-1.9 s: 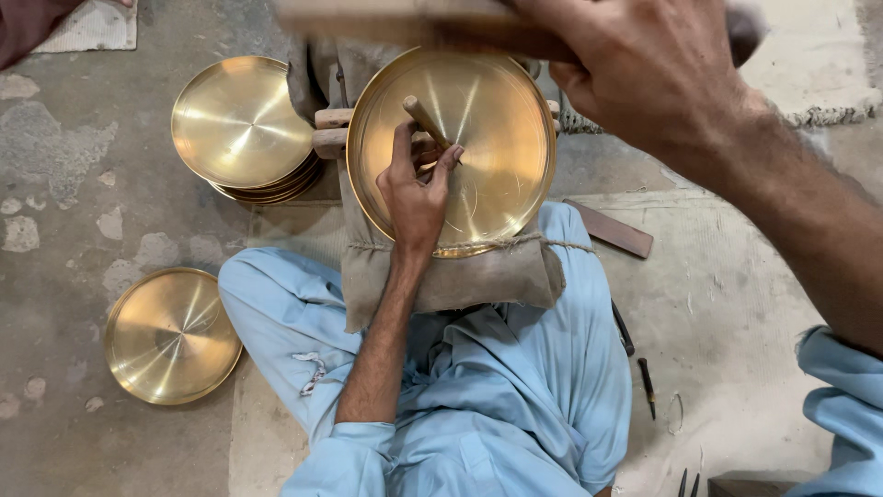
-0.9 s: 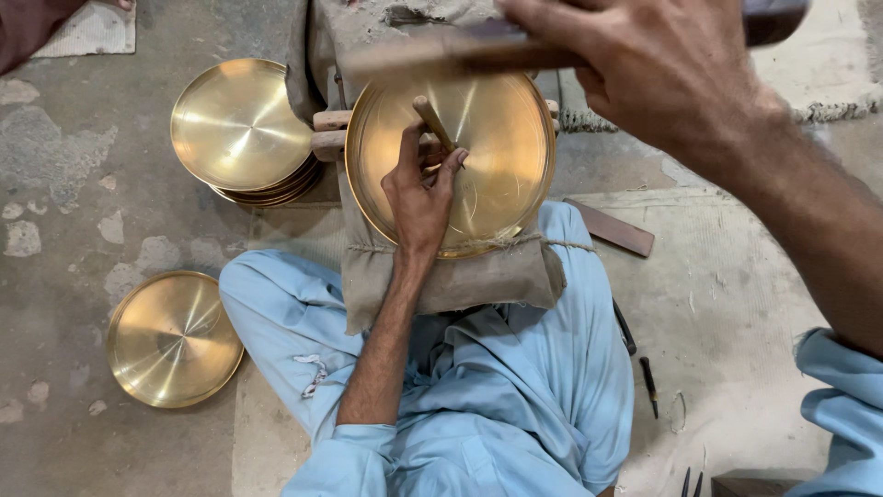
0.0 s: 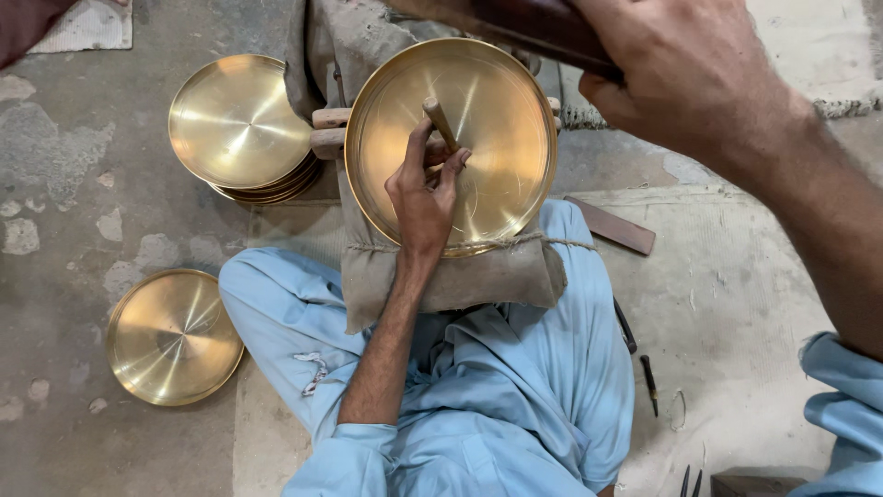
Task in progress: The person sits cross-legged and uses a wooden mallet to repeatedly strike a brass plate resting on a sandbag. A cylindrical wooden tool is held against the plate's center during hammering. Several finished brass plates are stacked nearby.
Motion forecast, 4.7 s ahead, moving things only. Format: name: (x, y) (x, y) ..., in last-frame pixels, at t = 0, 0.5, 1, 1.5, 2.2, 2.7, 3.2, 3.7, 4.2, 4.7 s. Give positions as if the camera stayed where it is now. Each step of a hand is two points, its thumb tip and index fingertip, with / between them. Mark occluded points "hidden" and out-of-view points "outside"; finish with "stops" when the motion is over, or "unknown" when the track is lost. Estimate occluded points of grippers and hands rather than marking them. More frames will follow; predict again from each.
wooden mallet stick: (563, 34) (559, 45) (555, 56) (550, 20) (533, 55) (535, 31) (525, 34) (516, 37) (563, 75) (571, 68)
small cylindrical chisel: (444, 130) (443, 126) (452, 129) (450, 129) (451, 128) (457, 128) (462, 129) stops
left hand: (465, 153)/(436, 116) (466, 152)/(438, 117) (471, 156)/(445, 117) (466, 156)/(442, 115) (468, 157)/(444, 117) (471, 157)/(449, 115) (472, 159)/(450, 117) (472, 161)/(454, 119) stops

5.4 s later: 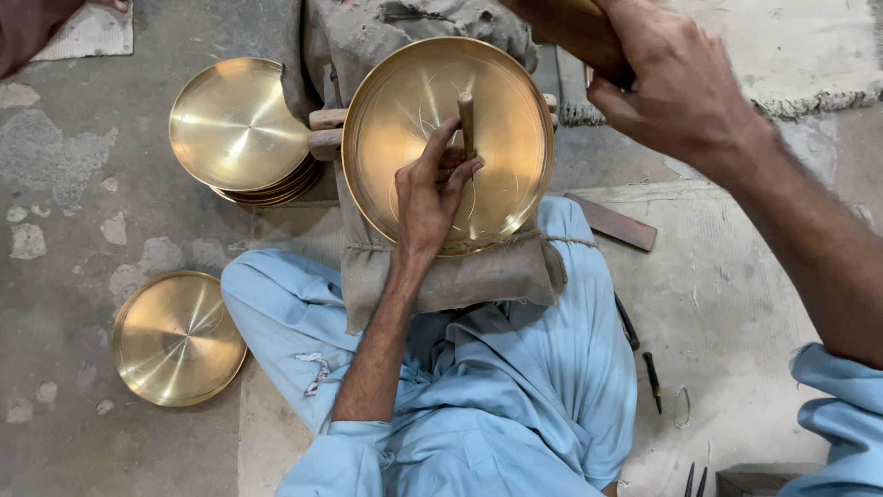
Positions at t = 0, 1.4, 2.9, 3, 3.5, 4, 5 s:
wooden mallet stick: (586, 30) (570, 39) (574, 68) (599, 43) (581, 76) (595, 116) (596, 116)
small cylindrical chisel: (468, 128) (477, 134) (487, 144) (487, 144) (490, 146) (494, 154) (498, 157)
left hand: (476, 163)/(458, 117) (481, 169)/(469, 122) (485, 180)/(478, 130) (486, 182)/(478, 131) (488, 185)/(483, 132) (487, 187)/(488, 137) (484, 192)/(490, 141)
right hand: (604, 74)/(576, 6) (627, 73)/(590, 8) (626, 107)/(609, 55) (627, 110)/(614, 53) (625, 107)/(614, 65) (637, 130)/(620, 86) (636, 129)/(622, 93)

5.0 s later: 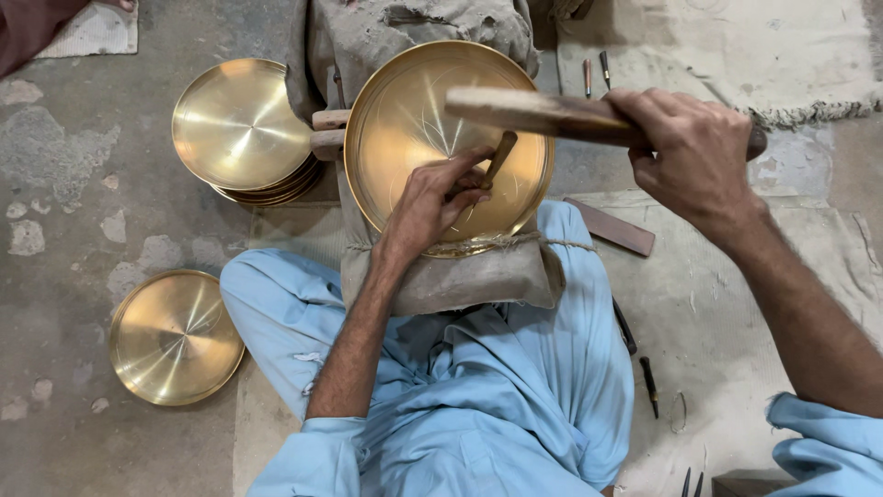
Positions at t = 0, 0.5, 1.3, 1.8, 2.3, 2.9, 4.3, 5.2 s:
wooden mallet stick: (596, 121) (584, 137) (631, 86) (621, 108) (593, 146) (627, 140) (613, 165) (612, 194)
small cylindrical chisel: (498, 160) (500, 166) (505, 169) (507, 178) (509, 180) (509, 183) (505, 194) (506, 200)
left hand: (484, 195)/(491, 145) (485, 199)/(494, 151) (486, 205)/(501, 158) (484, 209)/(505, 160) (484, 214)/(506, 165) (480, 216)/(506, 170) (474, 222)/(503, 180) (466, 227)/(503, 185)
right hand: (635, 135)/(621, 99) (625, 155)/(615, 110) (627, 160)/(627, 123) (627, 174)/(630, 135) (634, 178)/(629, 142) (627, 190)/(630, 151) (617, 200)/(622, 167) (610, 217)/(613, 187)

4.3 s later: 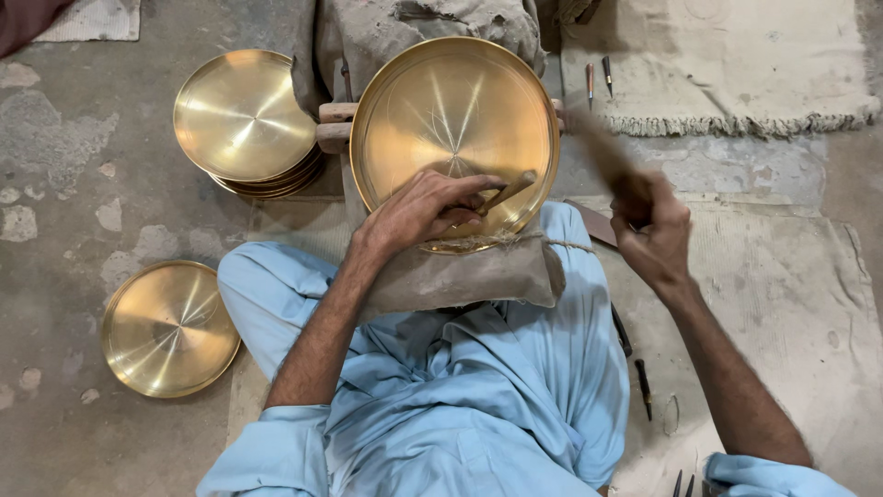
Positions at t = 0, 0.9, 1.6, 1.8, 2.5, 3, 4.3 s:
wooden mallet stick: (614, 168) (612, 197) (618, 162) (597, 118) (563, 152) (584, 139) (619, 123)
small cylindrical chisel: (506, 193) (507, 200) (290, 183) (334, 209) (337, 144) (322, 142) (483, 110)
left hand: (475, 221)/(505, 180) (467, 226)/(505, 185) (321, 194)/(308, 177) (347, 205)/(345, 213) (351, 138)/(343, 146) (337, 152)/(329, 135) (477, 135)/(494, 84)
right hand: (617, 203)/(622, 171) (609, 220)/(613, 190) (586, 204)/(596, 194) (566, 166)/(579, 145) (538, 198)/(551, 171) (547, 185)/(563, 174) (603, 193)/(637, 140)

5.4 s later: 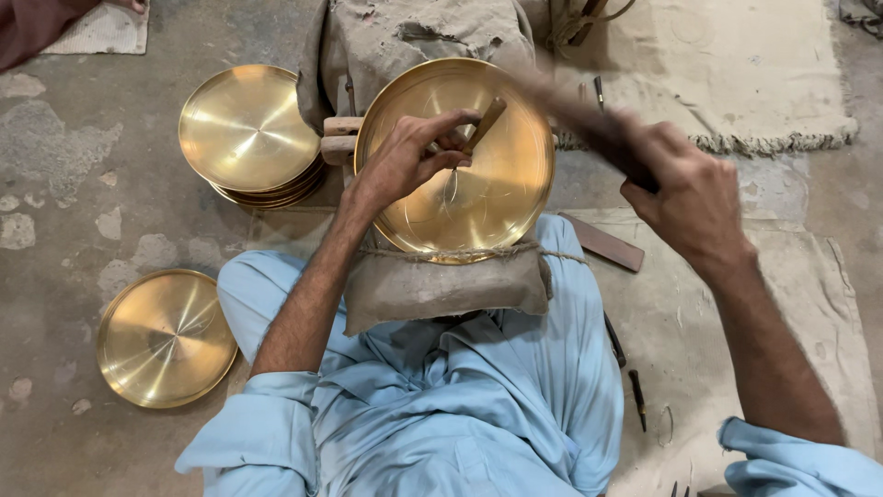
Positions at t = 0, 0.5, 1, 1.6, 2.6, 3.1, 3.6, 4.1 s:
wooden mallet stick: (604, 135) (635, 97) (640, 93) (639, 94) (617, 121) (607, 95) (591, 111) (594, 80)
small cylindrical chisel: (481, 128) (482, 129) (484, 129) (484, 132) (480, 134) (474, 137) (465, 138) (464, 141)
left hand: (470, 158)/(486, 109) (468, 159)/(482, 113) (469, 161)/(482, 114) (469, 163)/(482, 116) (467, 167)/(478, 120) (465, 170)/(472, 123) (462, 174)/(462, 128) (460, 176)/(462, 131)
right hand: (627, 177)/(636, 103) (634, 165)/(647, 92) (633, 160)/(644, 89) (636, 159)/(646, 91) (642, 153)/(634, 91) (642, 153)/(642, 80) (621, 137)/(600, 80) (624, 138)/(624, 64)

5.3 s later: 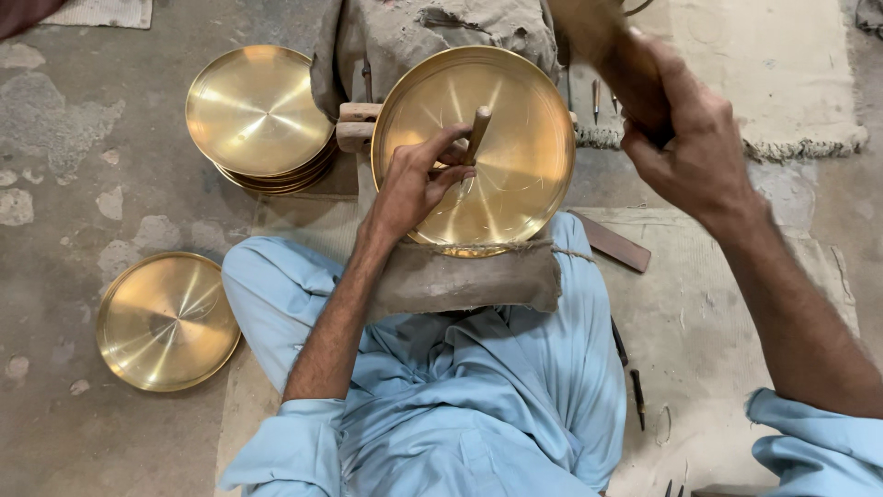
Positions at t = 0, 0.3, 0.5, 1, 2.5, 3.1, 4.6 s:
wooden mallet stick: (624, 66) (609, 70) (598, 97) (608, 107) (622, 113) (604, 90) (604, 74)
right hand: (629, 127)/(631, 61) (634, 134)/(619, 65) (633, 132)/(613, 68) (640, 142)/(610, 78) (639, 144)/(608, 87) (633, 133)/(612, 64) (640, 130)/(618, 62)

